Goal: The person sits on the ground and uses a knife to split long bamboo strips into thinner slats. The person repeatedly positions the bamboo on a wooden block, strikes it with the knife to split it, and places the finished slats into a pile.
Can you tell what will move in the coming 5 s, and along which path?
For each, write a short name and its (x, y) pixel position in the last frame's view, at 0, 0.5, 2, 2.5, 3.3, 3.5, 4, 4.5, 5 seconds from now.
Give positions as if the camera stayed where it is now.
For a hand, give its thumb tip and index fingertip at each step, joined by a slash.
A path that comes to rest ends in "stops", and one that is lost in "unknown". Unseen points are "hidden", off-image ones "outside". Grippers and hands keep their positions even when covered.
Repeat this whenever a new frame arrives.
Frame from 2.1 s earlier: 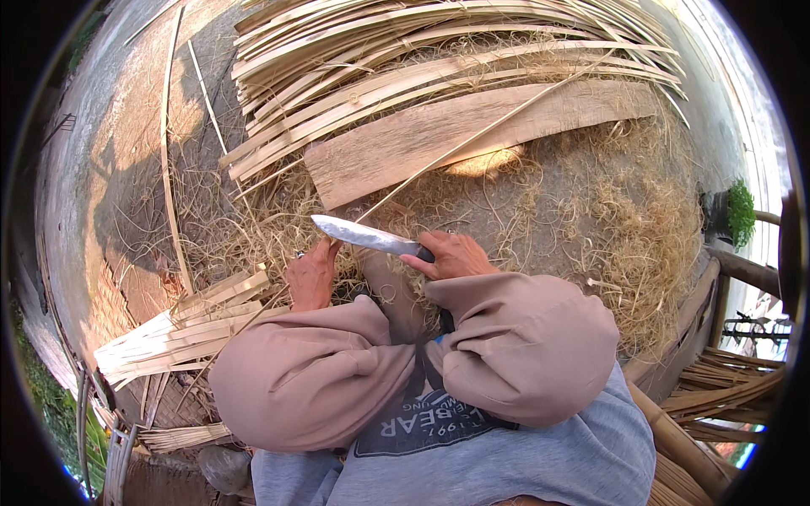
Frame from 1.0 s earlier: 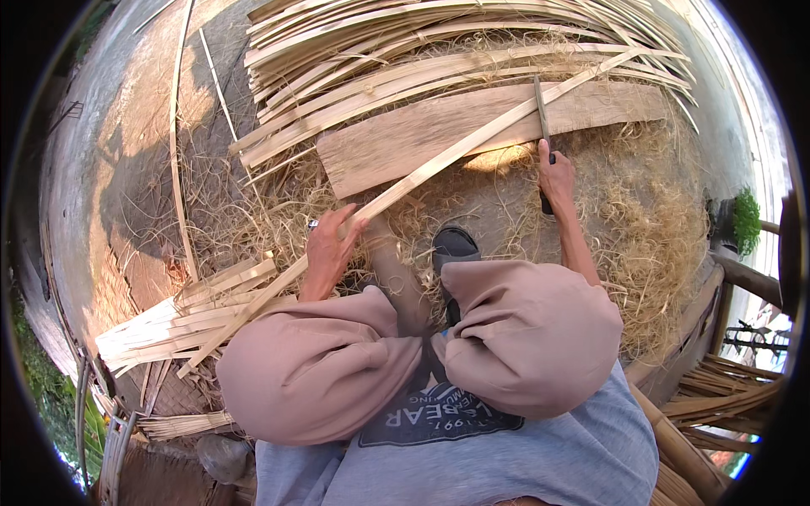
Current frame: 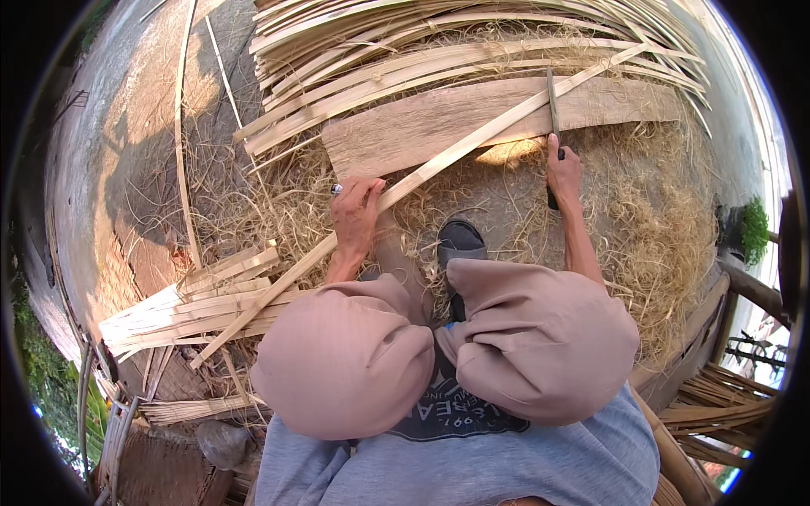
knife with black handle: (556, 126) (531, 127) (513, 125) (568, 115) (538, 123) (500, 146) (583, 113) (588, 121) (531, 122)
long pale bamboo strip: (411, 181) (434, 159) (391, 194) (380, 192) (376, 201) (383, 200) (382, 199) (385, 203) (388, 187)
left hand: (378, 183)/(375, 181) (407, 176)/(390, 196) (345, 232)/(335, 260) (325, 234)/(310, 265) (331, 238)/(317, 268) (337, 237)/(321, 267) (335, 235)/(323, 264) (331, 243)/(319, 274) (373, 207)/(367, 191)
right hand: (551, 135)/(553, 165) (532, 141)/(538, 168) (520, 155)/(532, 172) (568, 127)/(573, 150) (538, 149)/(547, 169) (511, 173)/(525, 191) (583, 126)/(588, 151) (578, 135)/(584, 160) (540, 150)/(545, 171)

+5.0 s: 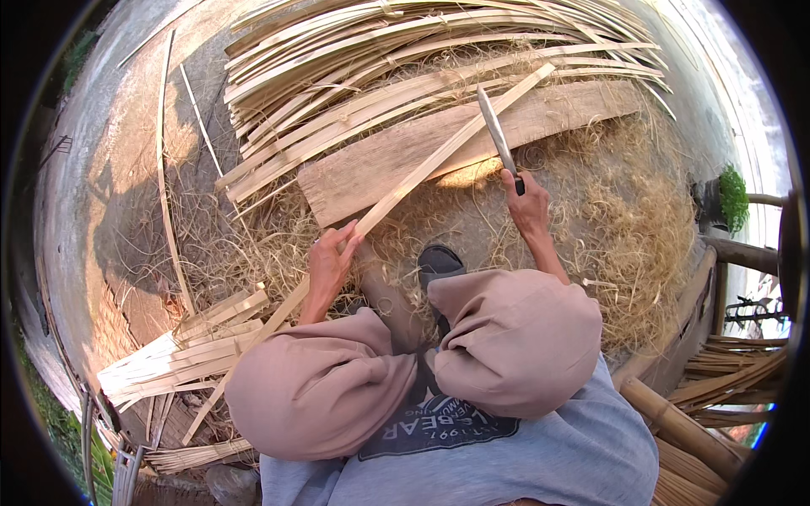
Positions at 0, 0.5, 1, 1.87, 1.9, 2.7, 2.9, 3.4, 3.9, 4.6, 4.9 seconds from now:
knife with black handle: (500, 143) (404, 223) (495, 145) (495, 141) (485, 153) (426, 217) (492, 139) (540, 135) (464, 174) (482, 151) (518, 130)
long pale bamboo strip: (371, 220) (381, 219) (372, 226) (362, 236) (363, 237) (368, 234) (370, 230) (361, 238) (368, 230) (367, 232) (375, 240)
left hand: (358, 240)/(351, 225) (361, 239)/(356, 265) (320, 277)/(319, 300) (280, 320)/(275, 341) (279, 321)/(273, 342) (357, 242)/(347, 272) (355, 241)/(345, 272) (340, 254)/(329, 281) (354, 246)/(345, 254) (347, 257)/(337, 264) (364, 254)/(364, 249)
right hand: (511, 169)/(518, 188) (435, 228)/(458, 233) (489, 171)/(503, 191) (525, 149)/(536, 165) (516, 159)/(529, 173) (461, 212)/(478, 223) (496, 170)/(509, 184) (534, 153)/(543, 178) (475, 200)/(495, 204) (508, 166)/(524, 186) (534, 145)/(545, 169)

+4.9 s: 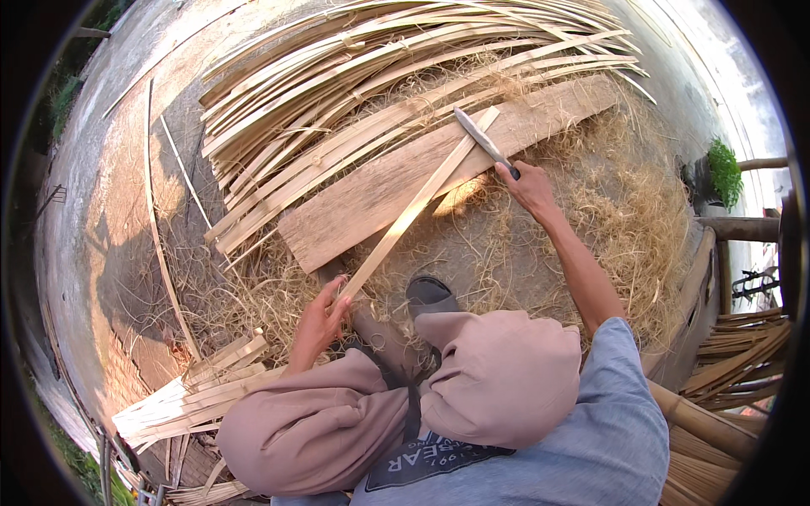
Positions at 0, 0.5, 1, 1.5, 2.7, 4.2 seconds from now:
knife with black handle: (489, 147) (501, 158) (440, 190) (381, 257) (472, 162) (423, 201)
long pale bamboo strip: (358, 280) (364, 264) (354, 264) (351, 261) (352, 267) (352, 268)
left hand: (349, 296)/(349, 289) (362, 277)/(356, 259) (351, 274)/(351, 265) (341, 272)/(346, 281) (346, 275)/(347, 281) (350, 276)/(344, 270)
right hand: (507, 160)/(523, 182) (495, 188)/(508, 207) (460, 212)/(480, 220) (413, 262)/(435, 259) (470, 184)/(486, 204) (444, 222)/(464, 228)

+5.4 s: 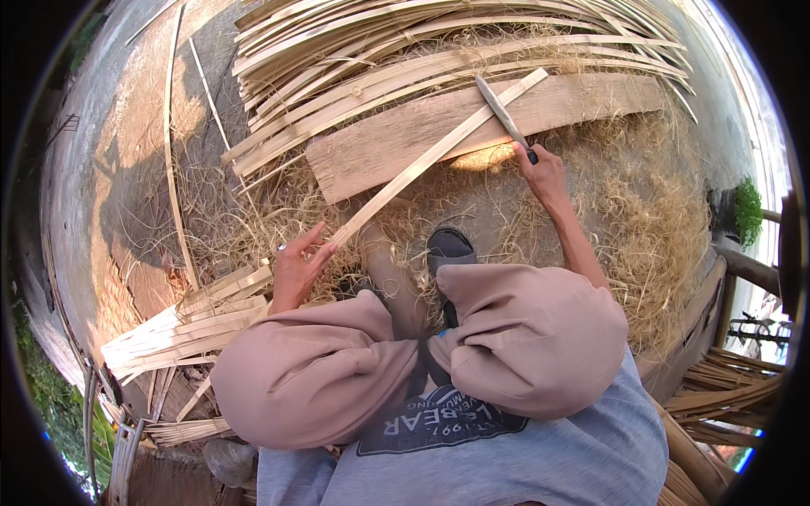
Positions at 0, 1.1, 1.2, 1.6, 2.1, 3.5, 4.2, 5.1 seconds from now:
knife with black handle: (510, 126) (511, 116) (475, 124) (522, 121) (471, 143) (522, 131) (467, 195) (418, 216)
long pale bamboo strip: (354, 224) (378, 209) (378, 209) (386, 204) (385, 204) (385, 198) (380, 197) (386, 209)
left hand: (334, 248)/(322, 229) (368, 221)/(361, 233) (367, 222)/(359, 236) (369, 224)/(365, 244) (376, 217)/(369, 216) (371, 220)/(361, 205) (367, 222)/(358, 206) (368, 216)/(363, 253)
right hand: (516, 145)/(532, 165) (500, 144)/(514, 163) (475, 160)/(493, 175) (518, 141)/(523, 168) (484, 168)/(499, 189) (518, 146)/(521, 171) (468, 213)/(468, 235) (451, 229)/(472, 222)

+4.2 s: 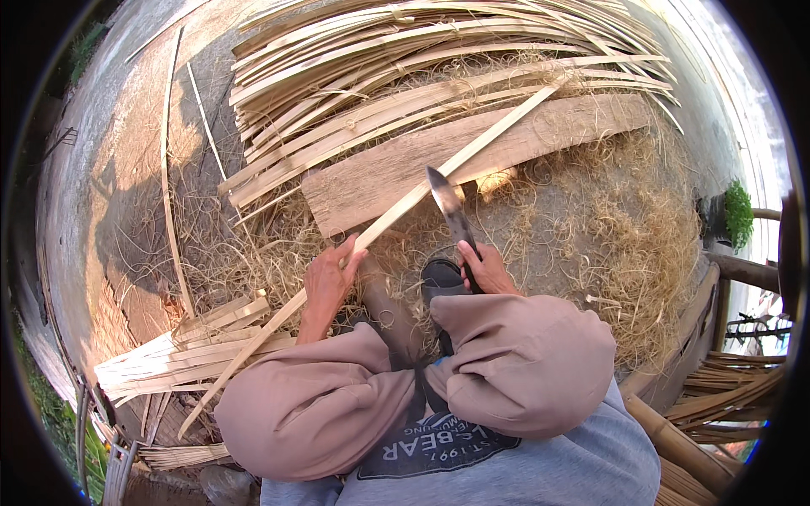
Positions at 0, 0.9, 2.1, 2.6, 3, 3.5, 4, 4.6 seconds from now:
knife with black handle: (459, 226) (413, 247) (512, 165) (534, 149) (530, 152) (549, 171) stops
long pale bamboo strip: (376, 229) (382, 240) (367, 247) (364, 249) (361, 249) (353, 251) (347, 240) (320, 240)
left hand: (363, 254)/(354, 237) (364, 248)/(360, 284) (279, 312)/(276, 345) (278, 310)/(277, 342) (272, 319)/(272, 347) (264, 316)/(266, 346) (271, 299)/(268, 331) (252, 301)/(251, 296)
right hand: (462, 243)/(462, 264) (446, 259)/(466, 252) (532, 193)/(546, 194) (540, 184)/(551, 186) (544, 182)/(558, 184) (476, 161)/(486, 149) (580, 105)/(579, 111) (430, 173)/(436, 162)

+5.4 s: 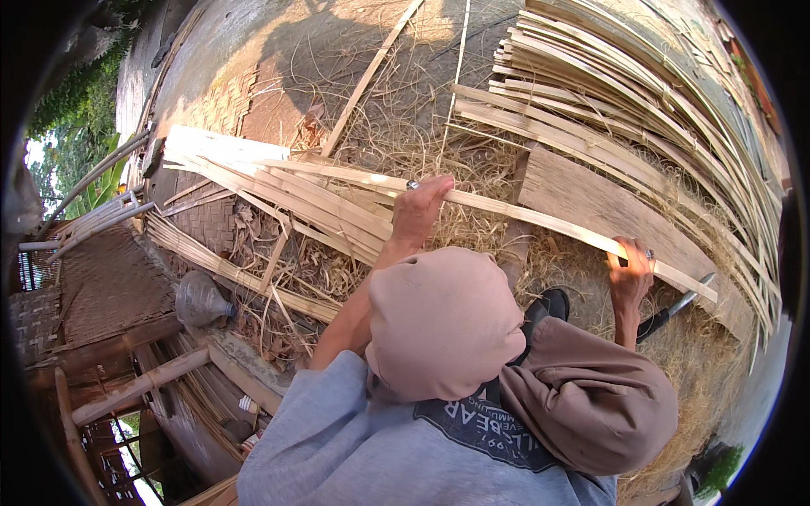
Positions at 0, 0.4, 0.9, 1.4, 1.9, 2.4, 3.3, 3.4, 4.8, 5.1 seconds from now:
long pale bamboo strip: (487, 204) (471, 208) (432, 240) (444, 235) (448, 234) (420, 242) (329, 206) (333, 206) hidden hidden
long pale bamboo strip: (626, 154) (626, 154) (626, 154) (626, 154) (626, 154) (626, 154) (626, 154) (626, 154) (639, 171) (650, 171)
left hand: (443, 182)/(444, 176) (404, 217)/(414, 237) (438, 261)/(455, 274) (380, 209)/(394, 208) (361, 208)/(374, 210) (339, 199)/(342, 218) (325, 215)/(310, 221) (320, 214)/(300, 218) (506, 130)/(500, 115) (511, 111)/(499, 102)
right hand: (613, 249)/(618, 242) (585, 265)/(600, 263) (500, 279)/(507, 267) (567, 301)/(569, 299) (596, 312)/(596, 308) (605, 330)/(610, 321) (556, 266)/(546, 261) (568, 268)/(558, 263) (636, 317)/(660, 324) (641, 312)/(660, 318)

